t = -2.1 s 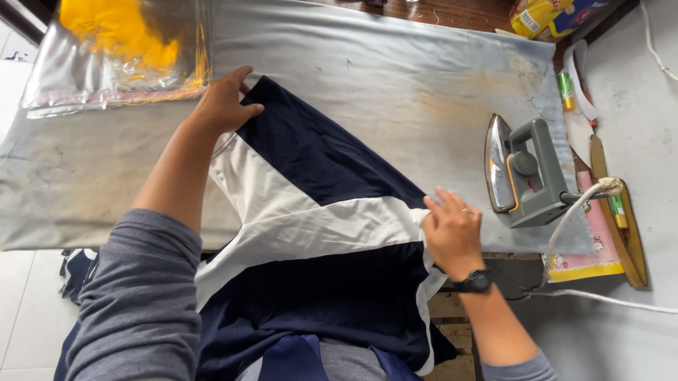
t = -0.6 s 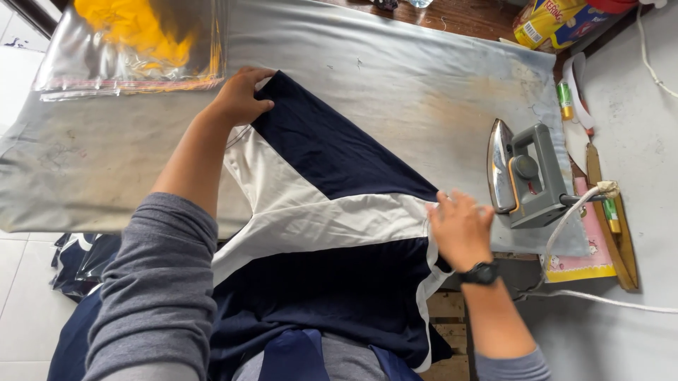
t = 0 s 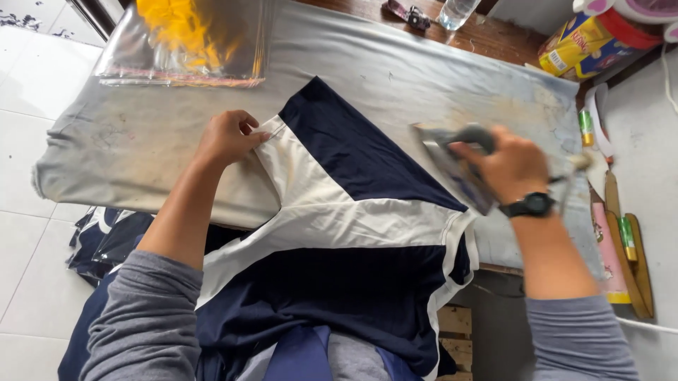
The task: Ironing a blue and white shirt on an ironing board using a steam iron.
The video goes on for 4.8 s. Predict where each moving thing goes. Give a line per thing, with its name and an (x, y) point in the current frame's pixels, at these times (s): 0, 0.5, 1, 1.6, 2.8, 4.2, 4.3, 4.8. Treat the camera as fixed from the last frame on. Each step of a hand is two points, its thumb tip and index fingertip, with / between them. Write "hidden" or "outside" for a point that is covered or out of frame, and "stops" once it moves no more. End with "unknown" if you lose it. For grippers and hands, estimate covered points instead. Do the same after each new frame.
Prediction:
gray electric iron: (461, 164) (350, 144) (336, 119) (415, 181) (329, 180) (351, 135) (342, 148) (295, 141)
left hand: (263, 137)/(255, 126) (248, 137)/(241, 119) (249, 139)/(240, 124) (251, 138)/(242, 124) (247, 138)/(243, 117) (251, 139)/(245, 115) (242, 132)/(237, 111) (221, 123)/(218, 111)
right hand: (441, 146)/(479, 151) (335, 139)/(367, 124) (318, 105)/(350, 101) (407, 183)/(434, 162) (323, 186)/(340, 156) (335, 122)/(371, 114) (326, 143)/(355, 126) (280, 141)/(308, 124)

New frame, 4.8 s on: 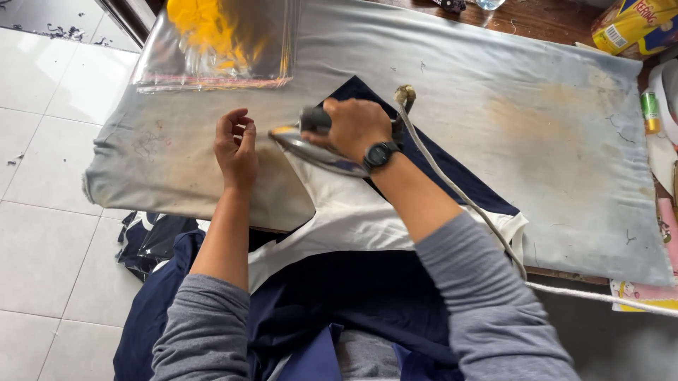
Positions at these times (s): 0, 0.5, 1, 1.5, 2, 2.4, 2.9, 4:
gray electric iron: (323, 143) (414, 141) (435, 170) (450, 184) (384, 106) (431, 162) (458, 182) (362, 162)
left hand: (249, 127)/(246, 115) (287, 145)/(274, 120) (283, 142)/(276, 121) (284, 142)/(279, 123) (281, 143)/(277, 125) (281, 143)/(277, 126) (281, 143)/(278, 127) (271, 136)/(272, 125)
right hand: (307, 143)/(335, 124) (403, 140)/(436, 122) (428, 168)/(459, 146) (441, 191)/(466, 164) (364, 93)/(398, 89) (416, 163)/(448, 144) (447, 186)/(478, 164) (346, 161)/(378, 141)

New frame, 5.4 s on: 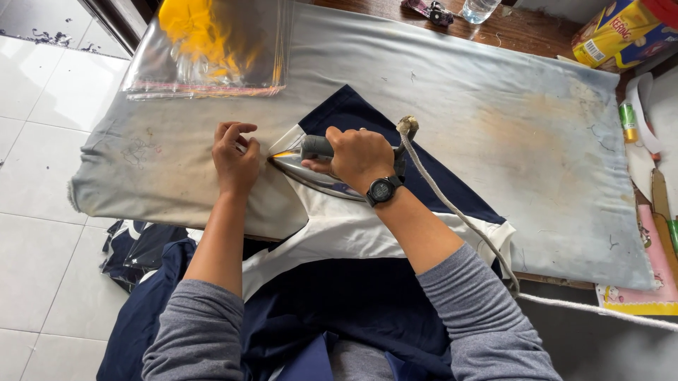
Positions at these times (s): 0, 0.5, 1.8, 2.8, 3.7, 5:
gray electric iron: (323, 166) (341, 184) (324, 171) (420, 189) (340, 138) (359, 140)
left hand: (251, 142)/(254, 131) (251, 143)/(254, 132) (246, 142)/(251, 131) (245, 146)/(252, 135) (249, 146)/(255, 133) (281, 153)/(279, 135)
right hand: (304, 169)/(339, 152) (328, 190)/(351, 163) (311, 176)/(339, 150) (412, 193)/(439, 168) (320, 131)/(355, 121) (341, 126)/(377, 123)

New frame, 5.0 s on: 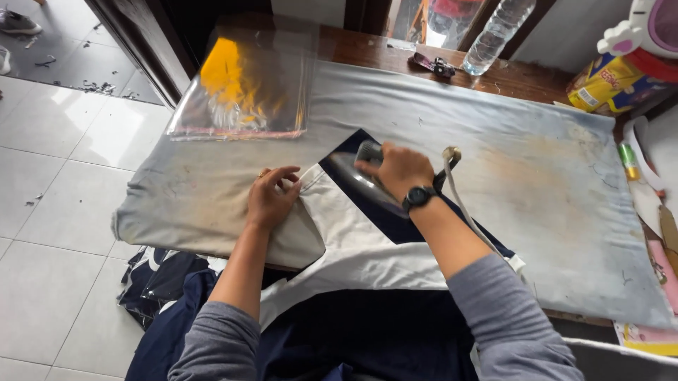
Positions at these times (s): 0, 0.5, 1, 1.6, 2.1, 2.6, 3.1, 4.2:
navy and white T-shirt: (366, 291) (366, 291) (366, 291) (366, 291) (366, 291) (366, 291) (366, 291) (386, 285)
gray electric iron: (371, 175) (432, 203) (378, 212) (403, 168) (434, 227) (319, 167) (453, 219) outside
left hand: (299, 186)/(298, 170) (298, 186)/(299, 169) (291, 178)/(293, 165) (293, 176)/(293, 166) (291, 175)/(292, 164) (262, 167)/(262, 156) (303, 186)/(289, 163) (447, 210)/(449, 198)
right hand: (355, 161)/(387, 159) (417, 195)/(447, 181) (357, 206)/(388, 188) (385, 156)/(423, 159) (435, 229)/(456, 204) (318, 172)/(349, 154) (435, 213)/(466, 195) (477, 337)/(481, 322)

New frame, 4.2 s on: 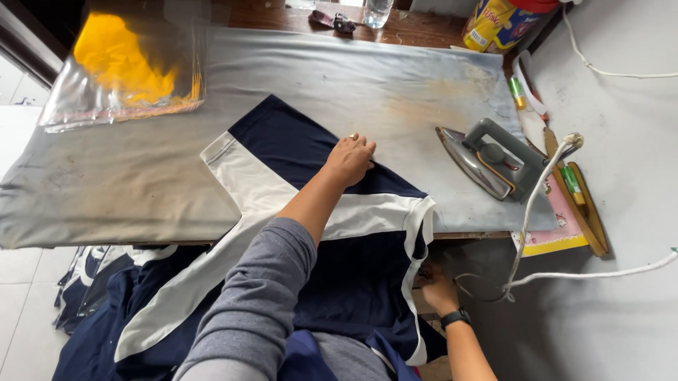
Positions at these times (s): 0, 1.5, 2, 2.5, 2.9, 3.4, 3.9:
navy and white T-shirt: (323, 246) (266, 145) (299, 167) (326, 184) (309, 186) (311, 186) (311, 204)
right hand: (416, 277)/(419, 264) (563, 35)/(576, 22) unknown

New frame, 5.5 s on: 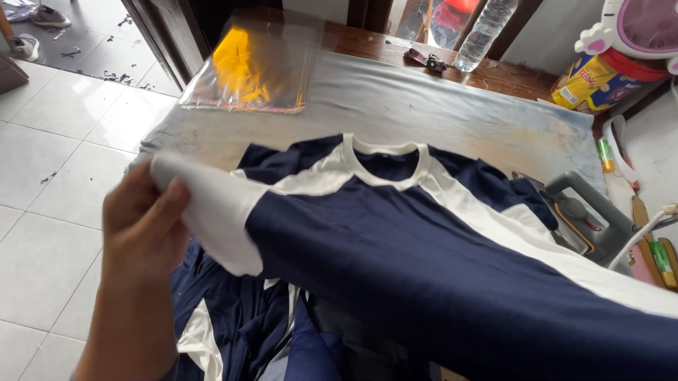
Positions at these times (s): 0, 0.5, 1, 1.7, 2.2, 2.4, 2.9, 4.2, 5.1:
navy and white T-shirt: (392, 249) (448, 40) (424, 161) (376, 208) (374, 198) (374, 200) (369, 189) (367, 193) (374, 198)
gray electric iron: (577, 217) (577, 217) (577, 217) (577, 217) (558, 219) (594, 195) (468, 179) (430, 207) (373, 146)
left hand: (185, 182)/(192, 171) (261, 41)/(261, 33) (236, 88)/(237, 72) (225, 254)/(232, 234) (266, 169)/(253, 177) (254, 162)/(250, 172) (247, 154)/(239, 160) (245, 153)/(240, 158) (250, 153)/(245, 154)

